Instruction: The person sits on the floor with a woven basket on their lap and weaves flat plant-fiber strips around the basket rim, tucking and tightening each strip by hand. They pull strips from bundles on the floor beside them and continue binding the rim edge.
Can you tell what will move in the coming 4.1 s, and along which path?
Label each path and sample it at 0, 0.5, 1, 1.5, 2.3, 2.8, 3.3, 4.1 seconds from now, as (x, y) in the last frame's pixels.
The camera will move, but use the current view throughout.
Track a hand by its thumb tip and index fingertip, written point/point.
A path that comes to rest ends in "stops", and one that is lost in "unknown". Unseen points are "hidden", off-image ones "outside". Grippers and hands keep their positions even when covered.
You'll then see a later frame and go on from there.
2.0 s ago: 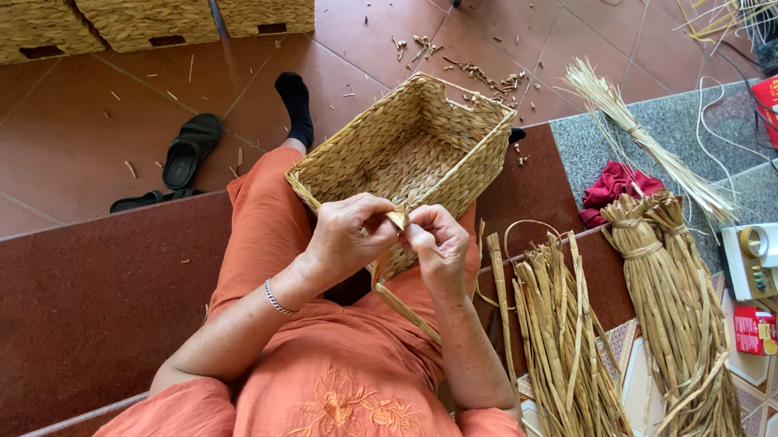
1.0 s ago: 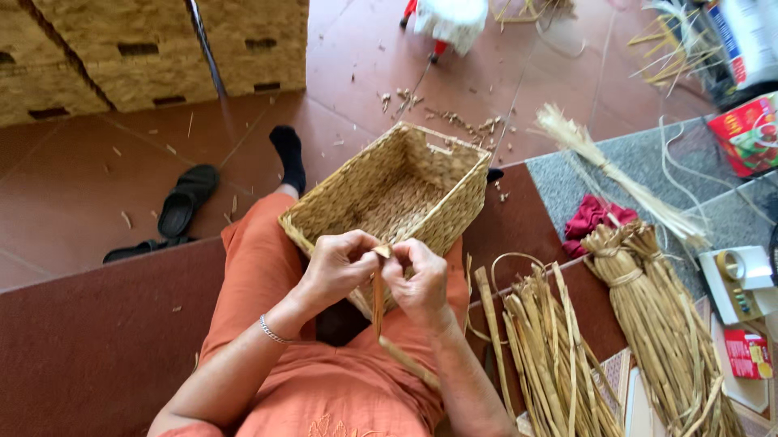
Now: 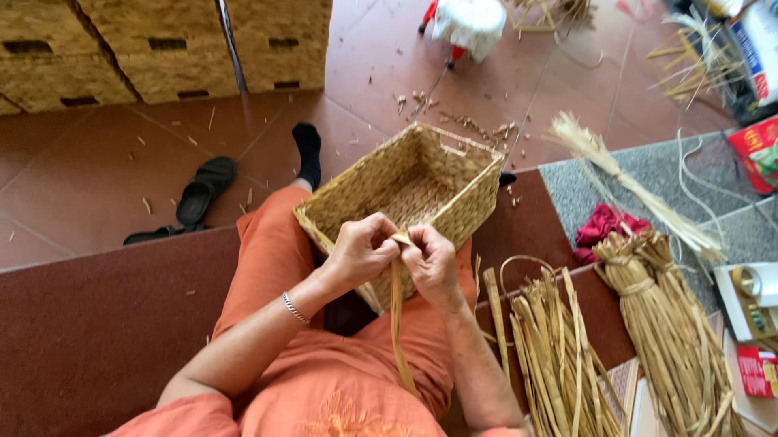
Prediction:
long flat tan fiber strip: (396, 303) (368, 245) (378, 231) (440, 227) (460, 239) (502, 238) (514, 271) (443, 303)
narrow tan fiber offcut: hidden hidden hidden hidden (495, 233) (544, 236) (560, 272) (527, 358)
left hand: (394, 240)/(393, 237) (357, 199)/(361, 201) (324, 193)/(335, 181) (419, 244)/(432, 218) (441, 258)/(460, 264) (420, 283)/(444, 284) (375, 303)/(381, 315) (359, 302)/(366, 291)
right hand: (408, 245)/(404, 246) (440, 231)/(434, 235) (493, 230)/(479, 230) (466, 218)/(467, 191) (547, 156)/(517, 164) (673, 141)/(653, 138) (757, 206)/(737, 195) (663, 371)/(729, 379)

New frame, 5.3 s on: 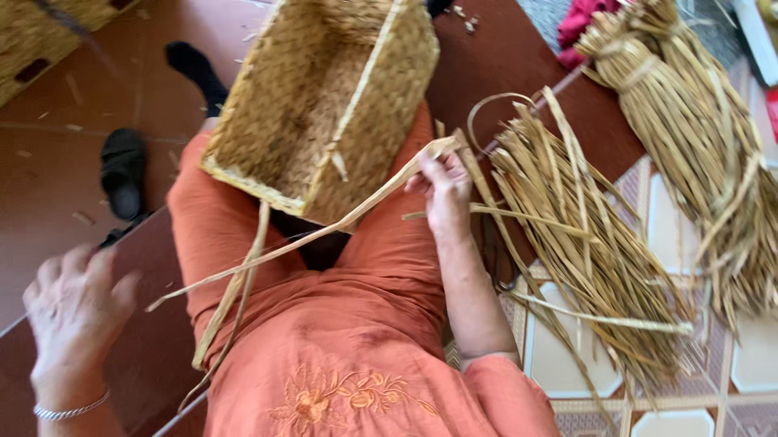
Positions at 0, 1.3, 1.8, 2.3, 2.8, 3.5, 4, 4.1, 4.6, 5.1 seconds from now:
long flat tan fiber strip: (334, 226) (359, 216) (372, 220) (385, 216) (407, 217) (464, 210) (478, 221) (479, 220) (461, 198) (480, 199)
left hand: (132, 281)/(108, 254) (357, 229)/(362, 219) (365, 231)/(368, 241) (362, 241)/(366, 254) (349, 260)/(351, 279) (310, 271)/(315, 287) (319, 257)/(309, 264) (323, 254)/(316, 256) (350, 236)/(333, 234) (332, 198)/(328, 158)
right hand: (426, 154)/(425, 155) (390, 189)/(380, 182) (398, 175)/(387, 175) (463, 124)/(454, 124) (529, 107)/(523, 107) (629, 131)/(620, 130) (655, 162)/(651, 167) (656, 165)/(654, 170) (350, 237)/(347, 220) (374, 192)/(372, 181)

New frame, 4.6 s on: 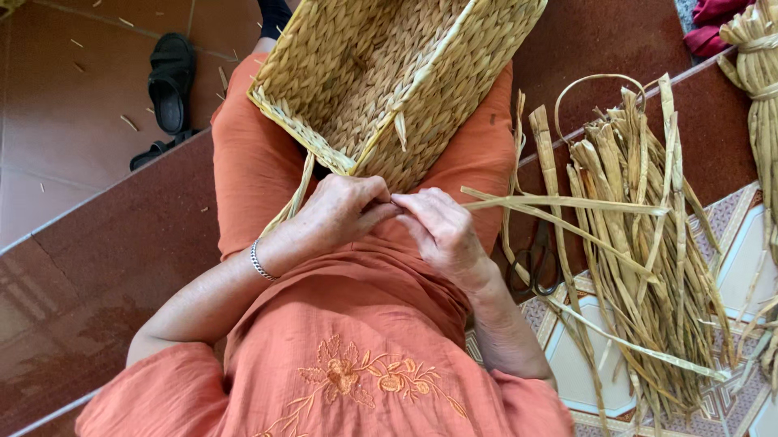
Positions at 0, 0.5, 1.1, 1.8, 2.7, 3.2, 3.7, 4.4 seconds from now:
long flat tan fiber strip: (535, 200) (552, 203) (552, 203) (547, 202) (532, 198) stops
left hand: (397, 212)/(379, 206) (386, 166)/(392, 122) (396, 117)/(396, 109) (383, 119)/(388, 115) (387, 131)/(392, 120) (388, 121)/(391, 104) (398, 115)/(403, 113) (399, 109)/(398, 112)
right hand: (398, 216)/(400, 198) (431, 166)/(432, 154) (431, 148)/(429, 145) (424, 142)/(424, 146) (405, 125)/(411, 135) (405, 119)/(408, 129) (409, 120)/(410, 129) (417, 126)/(415, 127)

